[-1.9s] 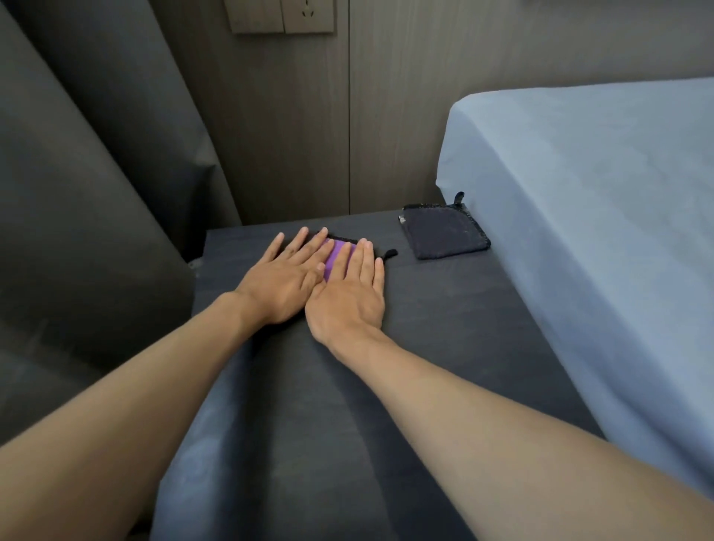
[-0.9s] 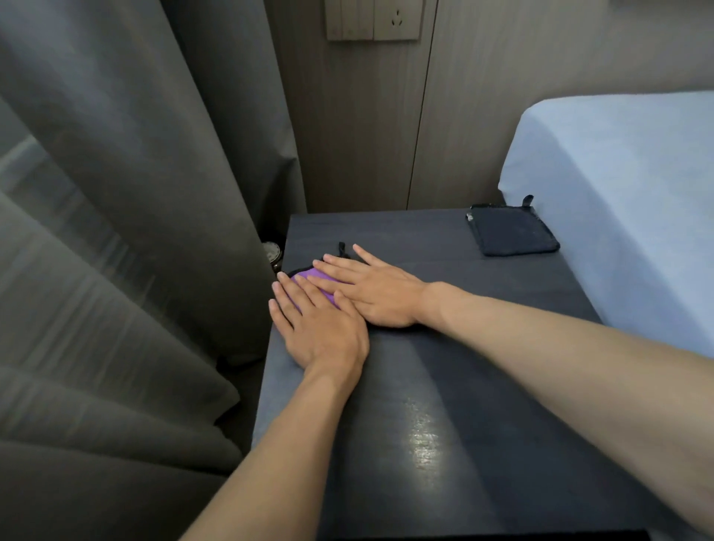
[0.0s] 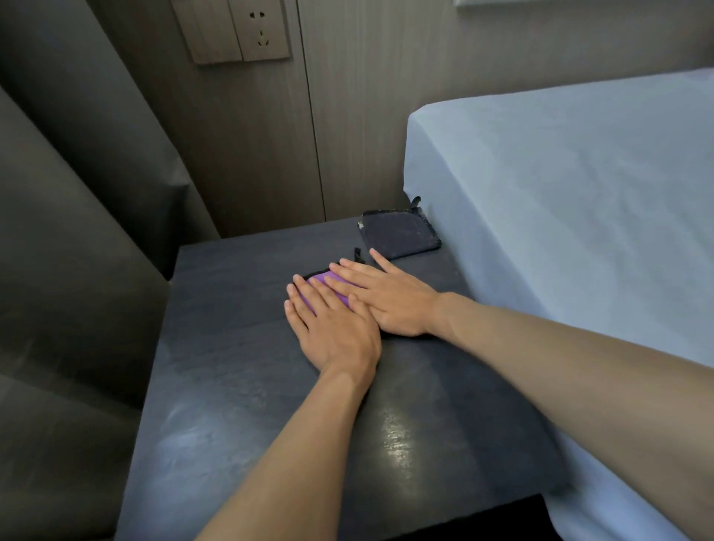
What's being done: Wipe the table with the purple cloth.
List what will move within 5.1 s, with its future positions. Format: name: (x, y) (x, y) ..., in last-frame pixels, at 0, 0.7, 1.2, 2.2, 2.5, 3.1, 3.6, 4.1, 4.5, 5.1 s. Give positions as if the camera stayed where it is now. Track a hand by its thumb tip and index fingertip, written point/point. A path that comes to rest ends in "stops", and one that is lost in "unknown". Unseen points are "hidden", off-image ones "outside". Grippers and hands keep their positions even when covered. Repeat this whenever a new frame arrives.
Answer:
purple and gray cloth with black trim: (343, 297) (393, 291) (433, 297) (265, 339) (221, 347) (179, 377) (193, 409) (238, 412) (292, 396) (394, 371)
left hand: (348, 295)/(308, 278) (405, 289)/(374, 264) (427, 298)/(431, 266) (252, 337)/(271, 303) (206, 352)/(214, 312) (174, 386)/(149, 353) (204, 413)/(137, 406) (261, 416)/(189, 416) (313, 401)/(246, 396) (407, 378)/(345, 361)
right hand: (352, 302)/(328, 273) (409, 296)/(393, 263) (431, 305)/(447, 273) (253, 345)/(294, 309) (206, 358)/(235, 313) (186, 391)/(167, 347) (200, 428)/(166, 392) (256, 427)/(214, 401) (306, 412)/(268, 383) (400, 386)/(365, 353)

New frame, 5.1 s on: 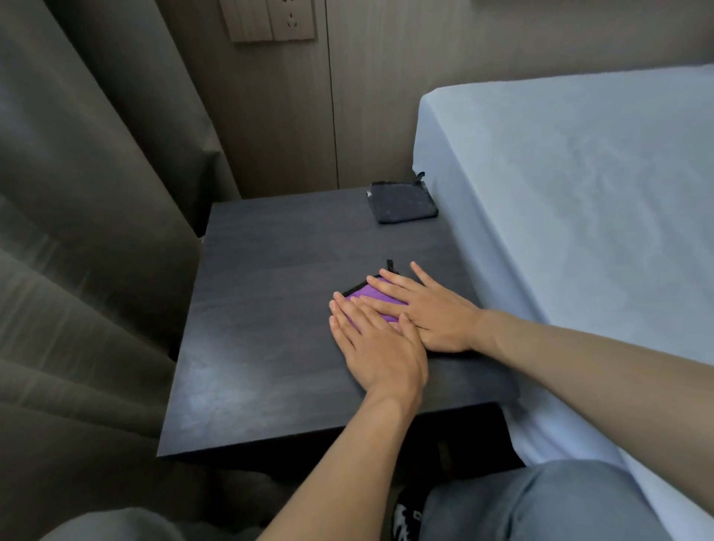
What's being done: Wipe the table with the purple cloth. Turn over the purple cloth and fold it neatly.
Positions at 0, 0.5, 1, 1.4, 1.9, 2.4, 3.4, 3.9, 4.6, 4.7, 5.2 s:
purple and gray cloth with black trim: (386, 308) (430, 307) (450, 322) (426, 347) (319, 369) (224, 392) (456, 358) (435, 302) (306, 72) (287, 69) (220, 69)
left hand: (396, 313)/(347, 297) (441, 309)/(410, 276) (442, 324)/(452, 290) (413, 342)/(434, 313) (302, 376)/(319, 335) (214, 404)/(203, 356) (463, 362)/(438, 327) (417, 280)/(425, 270) (287, 41)/(279, 70) (276, 50)/(259, 93) outside
right hand: (390, 321)/(364, 294) (435, 312)/(431, 276) (444, 334)/(469, 302) (412, 356)/(457, 332) (306, 385)/(347, 346) (226, 412)/(225, 359) (470, 371)/(453, 327) (447, 288)/(451, 283) outside outside outside

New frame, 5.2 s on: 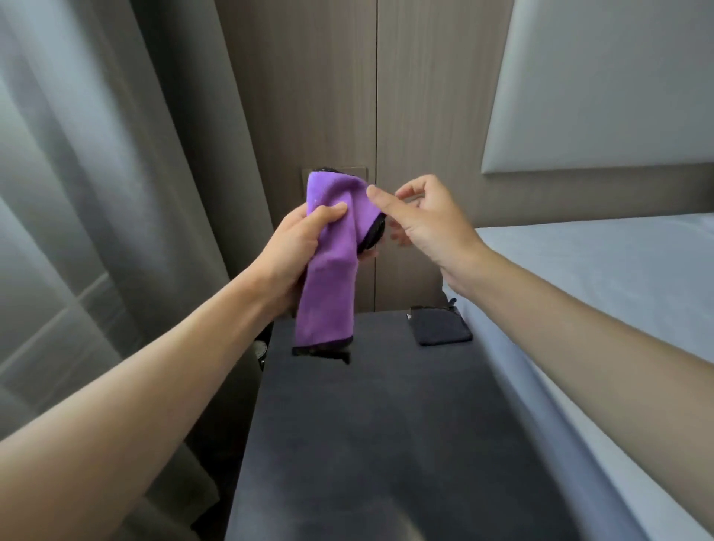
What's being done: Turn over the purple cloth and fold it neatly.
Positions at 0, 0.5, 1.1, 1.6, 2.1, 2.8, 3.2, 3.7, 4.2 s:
purple and gray cloth with black trim: (334, 257) (332, 259) (392, 302) (365, 269) (351, 262) (348, 239) (428, 274) (405, 297) (365, 263)
left hand: (344, 209)/(353, 214) (302, 209)/(327, 212) (336, 207)/(368, 248) (332, 218)/(347, 214) (245, 223)/(258, 223) (264, 216)/(266, 228) (412, 257)/(423, 246) (377, 235)/(391, 220) (337, 235)/(340, 209)
right hand: (373, 190)/(396, 201) (358, 216)/(355, 224) (346, 217)/(356, 232) (353, 234)/(386, 258) (429, 198)/(419, 217) (422, 181)/(424, 189) (368, 178)/(370, 178) (424, 201)/(431, 245) (391, 230)/(375, 221)

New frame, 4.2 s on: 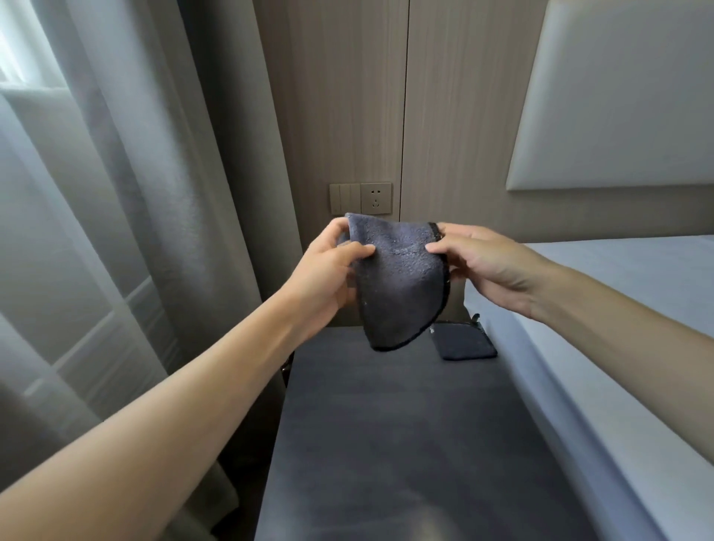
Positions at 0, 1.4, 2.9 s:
purple and gray cloth with black trim: (399, 279) (411, 403) (407, 341)
left hand: (374, 252)/(378, 227) (396, 391)/(388, 380) (433, 344)/(417, 320)
right hand: (426, 248)/(408, 238) (428, 387)/(427, 386) (443, 339)/(437, 321)

